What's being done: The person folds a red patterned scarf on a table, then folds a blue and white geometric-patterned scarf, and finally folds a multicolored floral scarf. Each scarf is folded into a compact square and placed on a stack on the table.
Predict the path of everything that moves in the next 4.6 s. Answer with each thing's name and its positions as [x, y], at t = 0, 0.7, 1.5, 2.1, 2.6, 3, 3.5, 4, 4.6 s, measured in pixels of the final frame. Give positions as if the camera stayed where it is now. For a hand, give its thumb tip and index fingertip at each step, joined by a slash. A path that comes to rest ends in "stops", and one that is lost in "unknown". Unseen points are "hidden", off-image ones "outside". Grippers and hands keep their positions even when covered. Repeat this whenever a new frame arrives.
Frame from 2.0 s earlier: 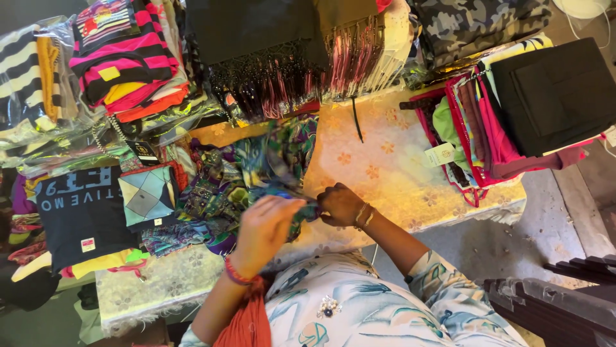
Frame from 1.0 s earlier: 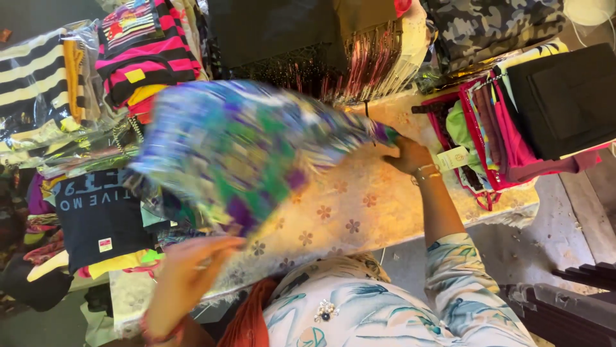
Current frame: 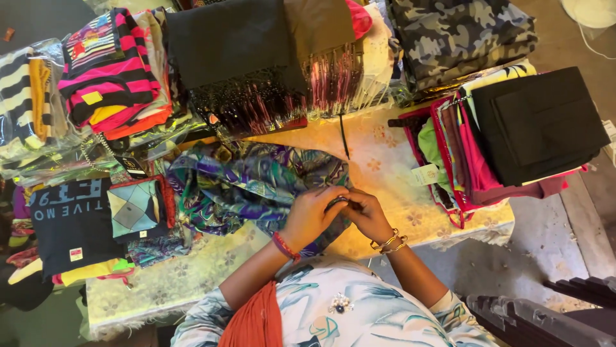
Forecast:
blue, purple and green patterned scarf: [265, 185] [262, 179] [263, 171] [286, 173] [281, 164] [213, 159] [290, 180] [288, 163] [279, 192]
left hand: [343, 203]/[344, 194] [303, 182]/[299, 170] [318, 187]/[315, 160] [253, 170]/[238, 159] [225, 142]/[225, 154] [88, 218]/[79, 216] [297, 265]/[298, 261] [314, 238]/[319, 233] [349, 256]/[352, 253]
right hand: [340, 209]/[336, 200] [383, 195]/[375, 193] [383, 175]/[374, 171] [432, 161]/[422, 160] [440, 158]/[435, 159] [392, 118]/[388, 121] [409, 131]/[406, 133] [406, 126]/[403, 131] [405, 130]/[399, 127]

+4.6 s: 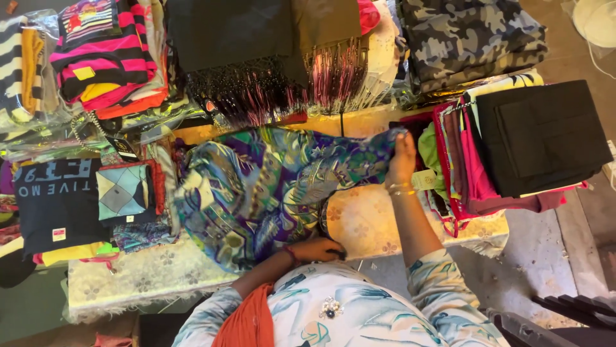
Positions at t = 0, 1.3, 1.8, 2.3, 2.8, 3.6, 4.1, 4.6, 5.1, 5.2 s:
blue, purple and green patterned scarf: [269, 188] [259, 200] [263, 202] [297, 196] [290, 190] [287, 184] [260, 193] [297, 190] [288, 174] [289, 173]
left hand: [336, 257]/[339, 253] [325, 235]/[329, 226] [290, 197]/[301, 183] [275, 173]/[277, 167] [255, 171]/[257, 166] [274, 183]/[274, 179] [330, 204]/[325, 194] [267, 199]/[267, 182] [231, 209]/[231, 199] [238, 222]/[240, 212]
right hand: [401, 134]/[395, 131] [396, 232]/[387, 228] [403, 229]/[393, 224] [438, 161]/[434, 154] [456, 140]/[451, 133] [492, 128]/[484, 122] [337, 204]/[336, 198] [387, 161]/[387, 163] [426, 131]/[424, 135] [421, 136]/[421, 139]

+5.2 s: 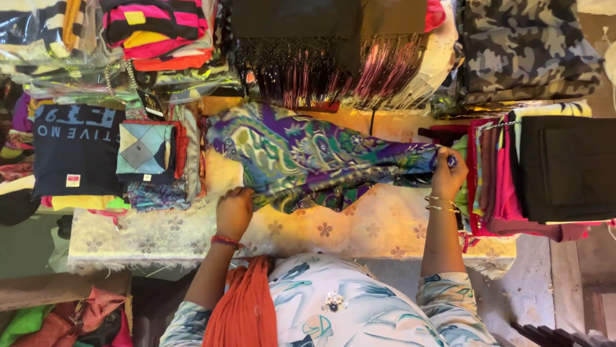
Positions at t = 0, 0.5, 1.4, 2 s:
left hand: [248, 199]/[252, 189] [251, 187]/[251, 178] [248, 195]/[247, 191] [243, 183]/[244, 178]
right hand: [445, 147]/[444, 150] [433, 158]/[435, 161] [433, 155]/[434, 158] [435, 153]/[434, 155]

